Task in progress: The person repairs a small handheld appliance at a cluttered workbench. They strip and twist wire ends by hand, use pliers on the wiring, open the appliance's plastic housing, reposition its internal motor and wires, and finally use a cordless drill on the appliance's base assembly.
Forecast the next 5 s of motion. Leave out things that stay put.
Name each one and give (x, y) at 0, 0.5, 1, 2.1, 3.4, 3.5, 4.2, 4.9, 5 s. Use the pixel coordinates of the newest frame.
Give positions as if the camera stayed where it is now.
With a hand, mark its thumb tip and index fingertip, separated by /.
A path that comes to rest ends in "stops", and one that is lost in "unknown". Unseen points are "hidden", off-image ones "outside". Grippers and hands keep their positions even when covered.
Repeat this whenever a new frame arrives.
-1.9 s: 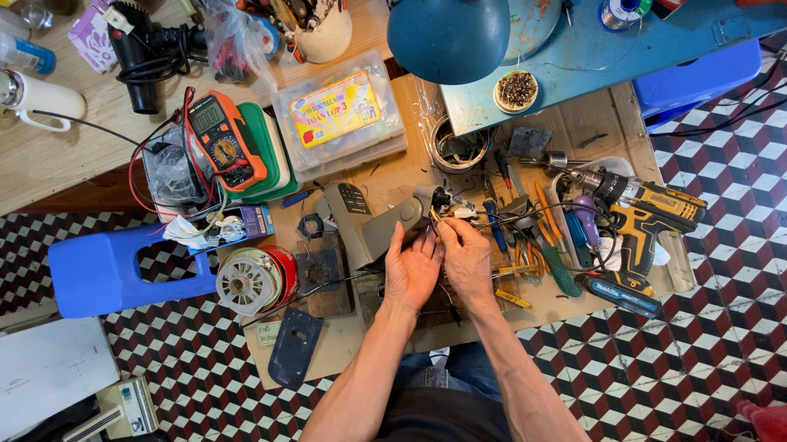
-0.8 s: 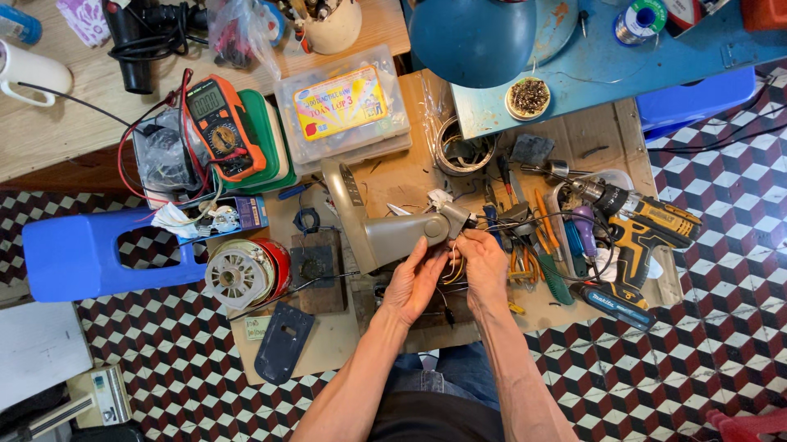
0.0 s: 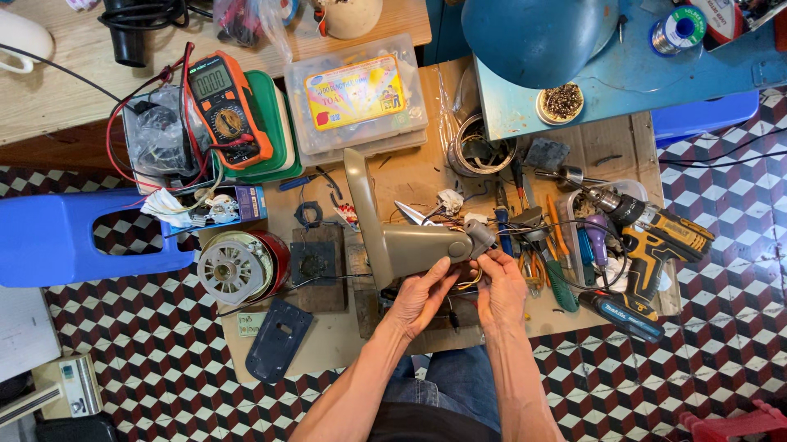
olive-gray plastic fan housing: (398, 246) (394, 235) (394, 232) (396, 211) (403, 242) (399, 241) (374, 238) (335, 236) (337, 233)
bundle of colored wires: (466, 275) (464, 275) (460, 278) (453, 217) (450, 225) (445, 223) (448, 284) (428, 242) (431, 237)
left hand: (443, 262)/(450, 253) (436, 262)/(445, 255) (431, 263)/(441, 259) (451, 224)/(455, 208) (448, 213)/(447, 214) (443, 208)/(441, 205) (424, 275)/(421, 276) (425, 232)/(420, 234) (423, 232)/(404, 237)
right hand: (484, 257)/(490, 250) (478, 259)/(476, 254) (472, 261)/(470, 248) (462, 252)/(456, 251) (452, 243)/(464, 220) (450, 249)/(461, 226) (458, 234)/(456, 243) (429, 256)/(428, 249) (430, 245)/(432, 244)

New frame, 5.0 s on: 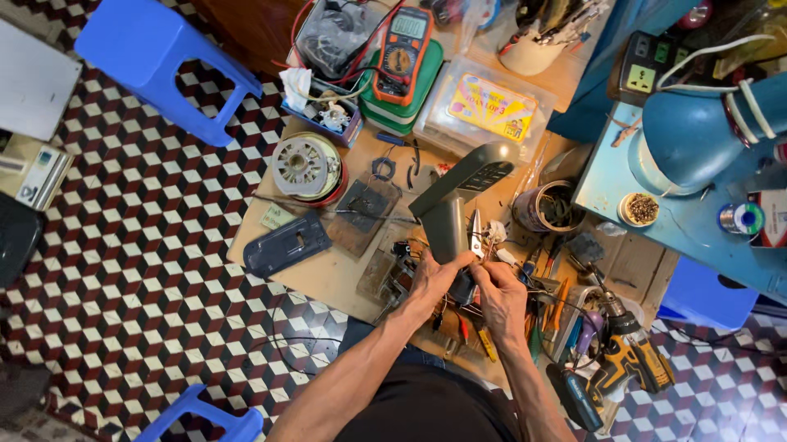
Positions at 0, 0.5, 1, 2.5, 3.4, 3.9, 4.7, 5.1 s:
olive-gray plastic fan housing: (448, 206) (458, 208) (452, 184) (490, 218) stops
bundle of colored wires: (480, 262) (477, 250) (494, 249) (455, 200) (502, 180) (504, 205) (488, 260) (477, 268)
small circuit board: (443, 168) (463, 140) (448, 118) (460, 166) stops
left hand: (469, 255)/(445, 251) (464, 242)/(444, 220) (464, 221)/(435, 199) (464, 217)/(466, 226) (514, 181)/(510, 194) (507, 201)/(513, 191) (481, 250)/(484, 249) (466, 252)/(467, 237)
right hand: (476, 266)/(475, 267) (487, 253)/(480, 255) (527, 250)/(518, 246) (505, 233)/(501, 216) (495, 225)/(487, 214) (515, 236)/(508, 225) (494, 275)/(492, 269) (484, 283)/(483, 278)

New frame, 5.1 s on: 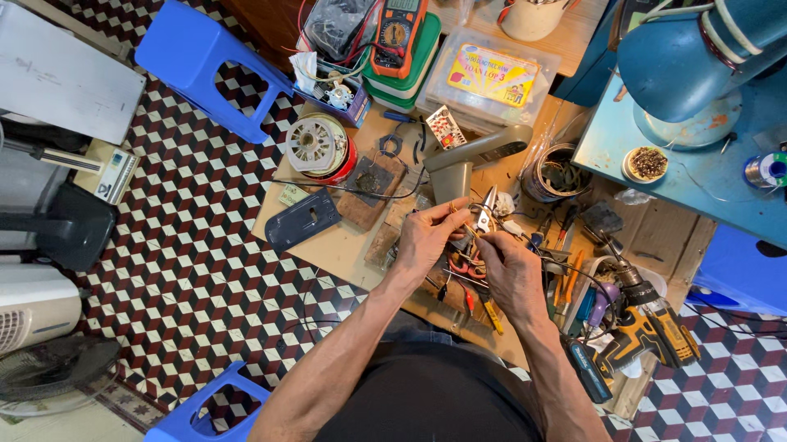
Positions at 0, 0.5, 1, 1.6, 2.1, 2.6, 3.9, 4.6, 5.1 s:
olive-gray plastic fan housing: (457, 166) (457, 166) (457, 166) (457, 166) (457, 166) (485, 161) (456, 116) (445, 120) (450, 127)
bundle of colored wires: (475, 231) (475, 245) (495, 265) (496, 255) (495, 249) (498, 242) (470, 249) (457, 240) (460, 233)
left hand: (462, 215)/(465, 201) (454, 234)/(461, 242) (481, 271)/(482, 243) (468, 275)/(489, 243) (496, 238)/(496, 244) (453, 210)/(427, 202) (455, 205)/(439, 189) (435, 196)/(434, 189) (433, 196)/(436, 191)
right hand: (480, 245)/(480, 241) (461, 265)/(465, 254) (519, 295)/(520, 289) (506, 256)/(511, 257) (498, 251)/(501, 248) (507, 249)/(508, 250) (486, 251)/(484, 253) (473, 246)/(473, 253) (476, 230)/(481, 236)

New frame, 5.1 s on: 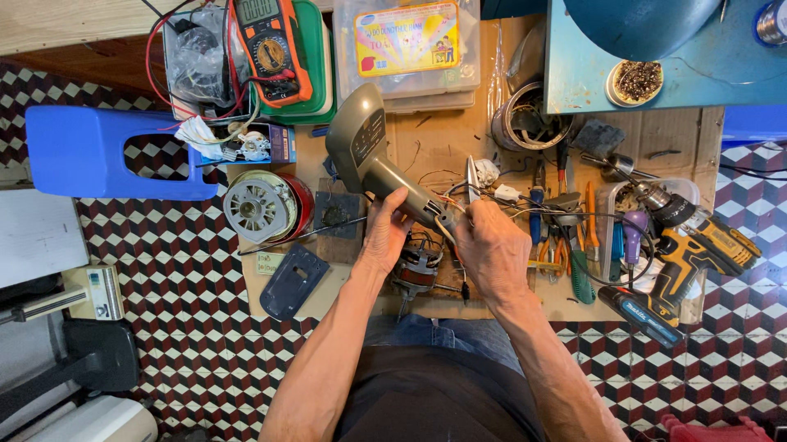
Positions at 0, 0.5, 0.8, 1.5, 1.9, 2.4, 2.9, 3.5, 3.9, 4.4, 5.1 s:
bundle of colored wires: (446, 228) (444, 223) (445, 226) (446, 226) (445, 225) (445, 227) (445, 227) (446, 215) (444, 222) (441, 214) (440, 213)
right hand: (462, 216)/(471, 221) (455, 229)/(465, 230) (458, 229)/(456, 217) (461, 219)/(460, 223) (458, 218)/(456, 221) (456, 225)/(458, 221) (457, 218)/(462, 217) (450, 217)/(459, 215) (454, 214)/(454, 219) (442, 212)/(448, 206) (448, 210)/(452, 207)

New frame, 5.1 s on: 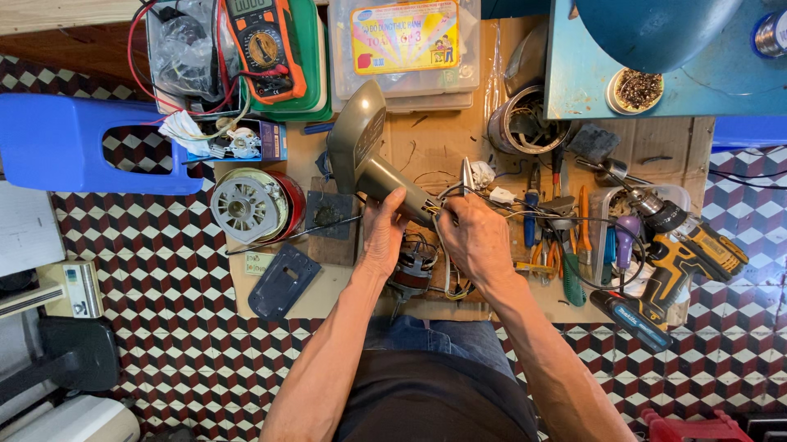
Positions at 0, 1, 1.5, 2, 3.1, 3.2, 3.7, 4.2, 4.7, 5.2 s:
bundle of colored wires: (437, 216) (437, 241) (436, 244) (439, 238) (441, 212) (438, 213) (439, 221) (434, 223) (427, 223) (427, 224)
right hand: (445, 213)/(448, 210) (437, 212)/(442, 212) (433, 212)/(435, 205) (441, 213)/(440, 199) (449, 214)/(449, 207) (443, 210)/(442, 204) (492, 187)/(475, 186) (460, 225)/(451, 218) (434, 222)/(434, 209) (433, 215)/(430, 186)

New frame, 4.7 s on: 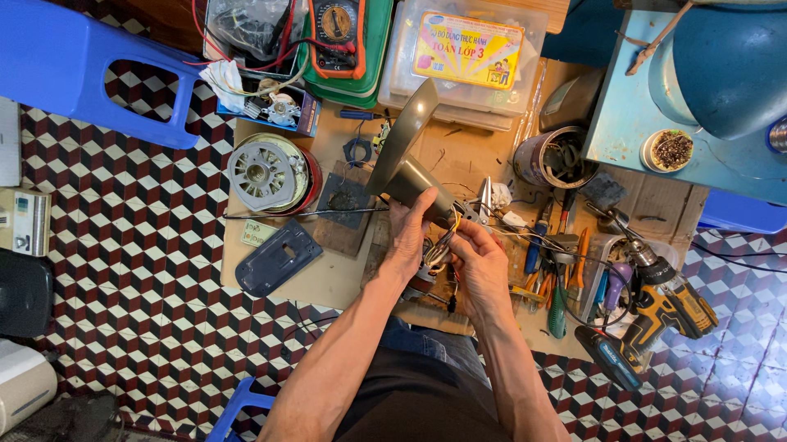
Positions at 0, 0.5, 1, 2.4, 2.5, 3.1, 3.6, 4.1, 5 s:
olive-gray plastic fan housing: (409, 168) (410, 167) (411, 166) (454, 168) (456, 171) (483, 202) (450, 215) (399, 206) (408, 219)
bundle of colored wires: (448, 236) (455, 237) (459, 235) (476, 224) (474, 220) hidden hidden (445, 208) (459, 235)
small circuit board: (384, 134) (384, 134) (384, 134) (384, 134) (384, 134) (384, 134) (384, 134) (359, 159) (373, 168)
left hand: (431, 195)/(419, 184) (432, 193)/(416, 180) (434, 192)/(418, 180) (460, 204)/(430, 184) (463, 205)/(432, 186) (472, 226)/(454, 216) (447, 228)/(439, 219) (360, 220)/(363, 217) (387, 228)/(381, 225)
right hand: (452, 236)/(453, 223) (457, 229)/(462, 202) (467, 226)/(467, 206) (496, 212)/(482, 215) (481, 222)/(480, 218) (498, 231)/(498, 217) (465, 232)/(464, 228) (447, 224)/(447, 219) (464, 244)/(457, 242)

